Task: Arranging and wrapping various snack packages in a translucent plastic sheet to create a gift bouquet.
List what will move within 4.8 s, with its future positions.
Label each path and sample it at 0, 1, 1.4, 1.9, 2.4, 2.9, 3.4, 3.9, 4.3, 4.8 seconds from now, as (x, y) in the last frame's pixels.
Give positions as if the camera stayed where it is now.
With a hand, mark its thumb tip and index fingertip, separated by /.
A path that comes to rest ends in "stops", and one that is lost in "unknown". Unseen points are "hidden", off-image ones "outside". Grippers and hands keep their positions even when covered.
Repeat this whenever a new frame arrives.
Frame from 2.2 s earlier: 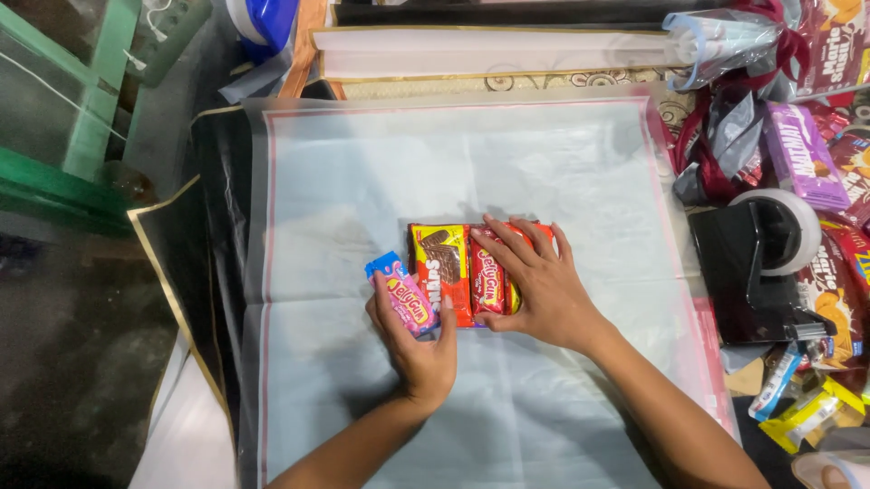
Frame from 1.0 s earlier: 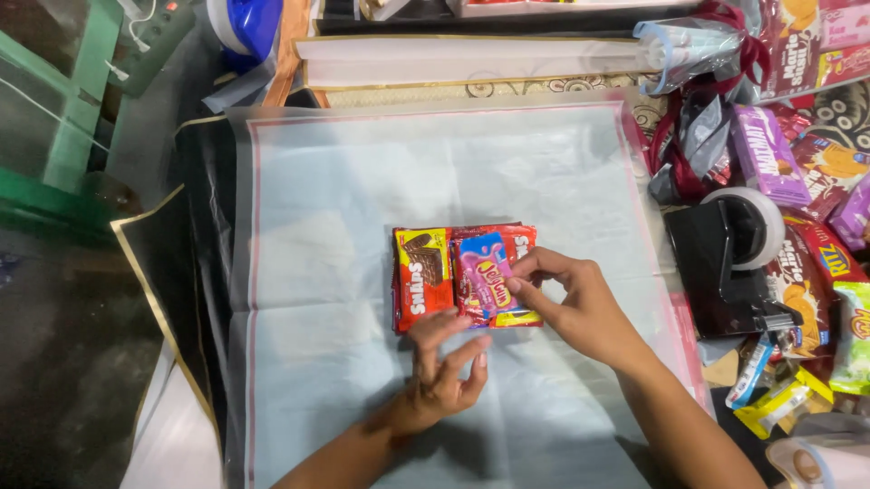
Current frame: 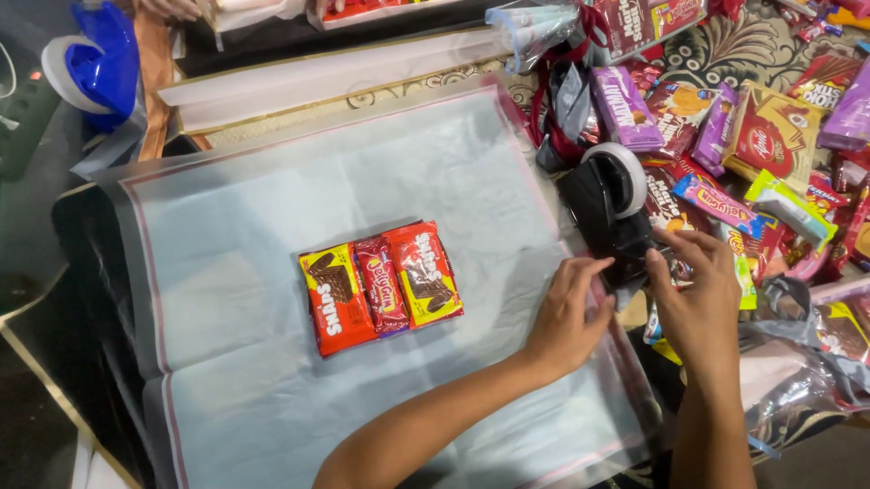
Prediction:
strip of clear tape: hidden (653, 245) (744, 358) (754, 369) (754, 358) (701, 321) (438, 300) (366, 288) (371, 286) (372, 283)
left hand: (608, 298)/(610, 260) (665, 304)/(664, 287) (672, 274)/(689, 290) (679, 288)/(678, 281) (687, 288)/(687, 286) (612, 279)/(609, 275) (321, 291)/(324, 277) (242, 303)/(195, 291) (262, 312)/(220, 295) (277, 312)/(253, 297)
right hand: (655, 254)/(656, 230) (650, 216)/(645, 229) (851, 420)/(831, 430) (832, 441)/(819, 447) (822, 412)/(791, 419) (808, 356)/(802, 382) (533, 305)/(519, 287) (442, 273)/(452, 265) (461, 267)/(453, 257) (454, 260)/(447, 239)

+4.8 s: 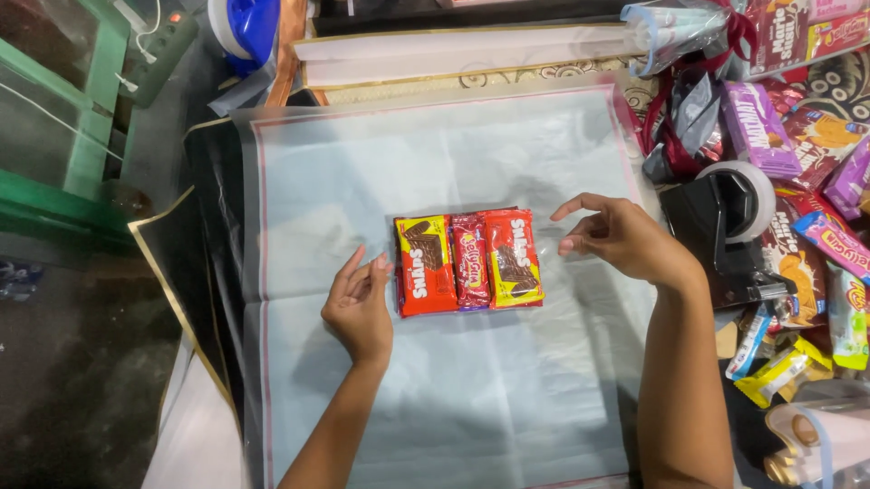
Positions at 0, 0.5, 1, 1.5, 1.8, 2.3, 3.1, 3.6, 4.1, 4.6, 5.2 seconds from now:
left hand: (380, 263)/(360, 245) (381, 264)/(373, 252) (380, 265)/(380, 257) (387, 266)/(387, 261) (390, 267)/(389, 261) (387, 270)/(390, 265) (392, 270)/(390, 273) (392, 271)/(391, 274) (397, 262)/(389, 262) (477, 306)/(478, 284) (475, 301)/(474, 286)
right hand: (556, 247)/(550, 226) (552, 251)/(549, 239) (542, 257)/(539, 253) (541, 257)/(539, 253) (532, 258)/(532, 256) (531, 260)/(531, 260) (537, 261)/(536, 252) (533, 263)/(541, 260) (531, 266)/(542, 263) (506, 240)/(494, 229) (463, 248)/(451, 236)

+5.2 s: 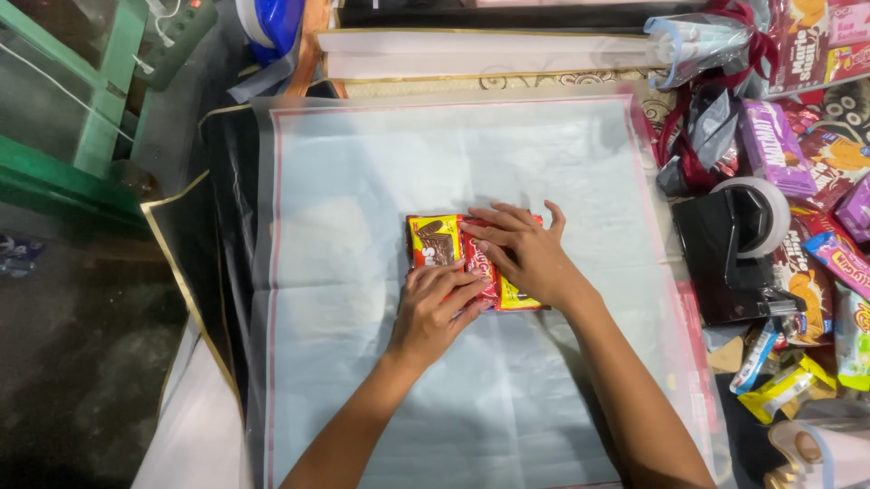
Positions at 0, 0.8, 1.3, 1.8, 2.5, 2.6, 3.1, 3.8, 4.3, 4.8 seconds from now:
left hand: (487, 299)/(486, 285) (461, 288)/(451, 251) (464, 282)/(452, 243) (471, 291)/(464, 248) (456, 282)/(453, 258) (455, 280)/(449, 254) (437, 268)/(433, 238) (440, 271)/(422, 238) (474, 288)/(471, 261) (470, 289)/(490, 271)
right hand: (478, 246)/(465, 234) (475, 278)/(469, 220) (475, 303)/(471, 222) (492, 309)/(480, 220) (523, 310)/(503, 226) (523, 309)/(502, 226) (512, 269)/(498, 217) (467, 299)/(468, 226) (467, 294)/(465, 227) (526, 301)/(510, 224)

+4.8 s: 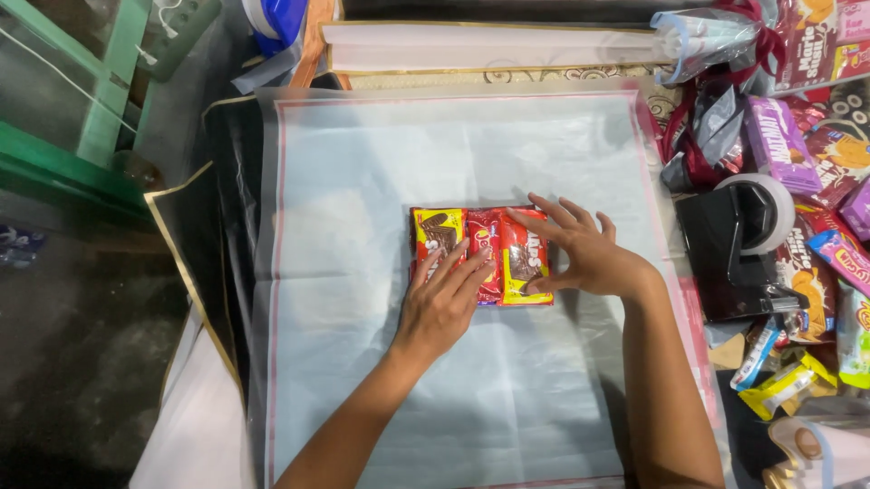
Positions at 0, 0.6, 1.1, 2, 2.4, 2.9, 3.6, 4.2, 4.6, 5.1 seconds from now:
bundle of red snack packets: (483, 257) (483, 257) (483, 257) (483, 257) (483, 257) (482, 244) (479, 255) (478, 241) stops
translucent pale blue wrapping sheet: (484, 280) (484, 280) (484, 280) (484, 280) (480, 272) (479, 261) (475, 271) (469, 259) (470, 251) (468, 249)
left hand: (473, 283)/(492, 264) (473, 284)/(488, 269) (475, 285)/(481, 264) (452, 282)/(448, 243) (384, 271)/(383, 236) (373, 300)/(362, 260) (483, 456)/(472, 388) (438, 362)/(432, 310) (465, 396)/(456, 344) (477, 460)/(484, 418)
right hand: (529, 296)/(514, 218) (484, 254)/(466, 225) (507, 248)/(484, 211) (551, 202)/(529, 182) (575, 241)/(571, 210) (586, 277)/(591, 242) (478, 432)/(476, 373) (551, 339)/(555, 295) (531, 378)/(537, 320) (517, 457)/(505, 436)

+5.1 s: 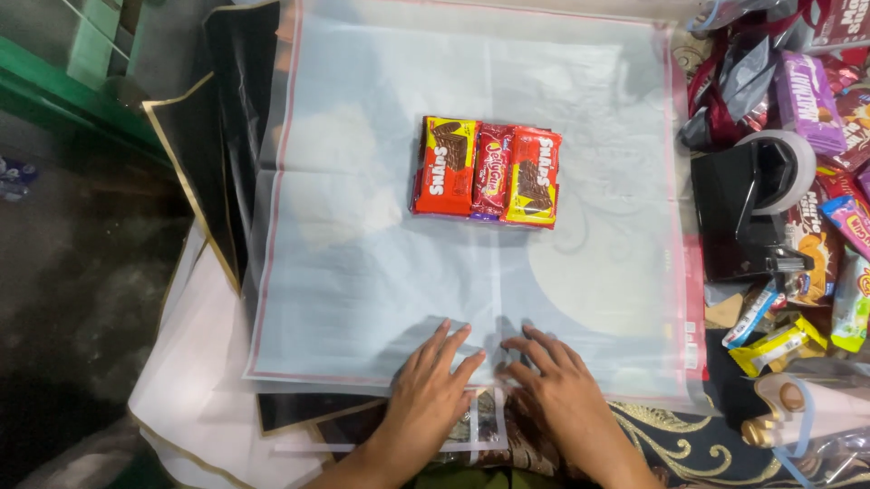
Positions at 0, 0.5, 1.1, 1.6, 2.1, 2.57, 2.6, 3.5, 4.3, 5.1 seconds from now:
left hand: (471, 393)/(481, 354) (448, 355)/(425, 351) (425, 345)/(411, 324) (451, 373)/(467, 354) (468, 375)/(454, 344) (441, 359)/(443, 352) (441, 360)/(447, 354) (426, 339)/(431, 345) (423, 321)/(394, 315) (408, 311)/(375, 316)
right hand: (510, 392)/(500, 373) (519, 357)/(537, 363) (548, 360)/(557, 339) (499, 383)/(497, 358) (487, 378)/(497, 344) (515, 369)/(510, 357) (515, 372)/(507, 358) (525, 366)/(517, 353) (561, 320)/(582, 333) (562, 322)/(587, 338)

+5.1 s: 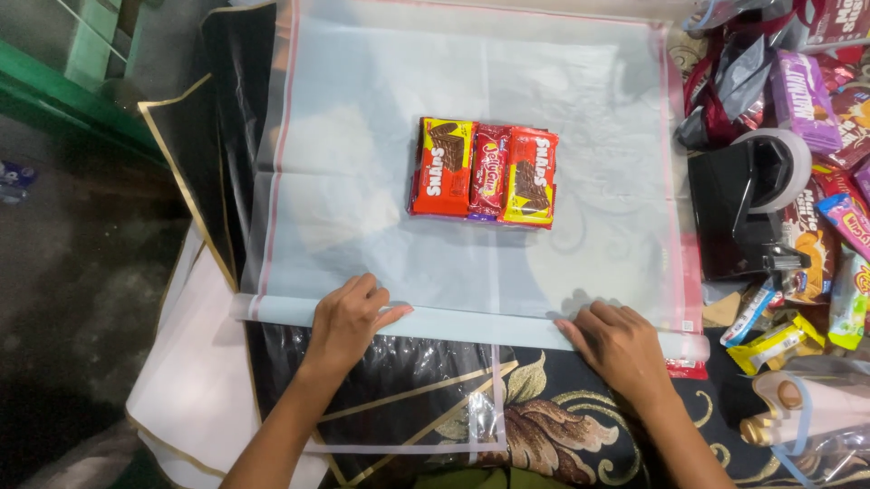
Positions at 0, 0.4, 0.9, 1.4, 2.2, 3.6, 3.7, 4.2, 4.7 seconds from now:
left hand: (406, 312)/(373, 318) (400, 309)/(384, 285) (427, 341)/(428, 317) (427, 322)/(418, 318) (407, 296)/(389, 287) (414, 274)/(392, 275) (413, 276)/(393, 265) (415, 296)/(408, 279) (415, 297)/(411, 273)
right hand: (559, 322)/(584, 339) (563, 326)/(557, 319) (524, 355)/(526, 324) (534, 333)/(533, 321) (550, 306)/(561, 302) (549, 279)/(546, 271) (547, 278)/(547, 268) (548, 297)/(540, 288) (576, 330)/(563, 352)

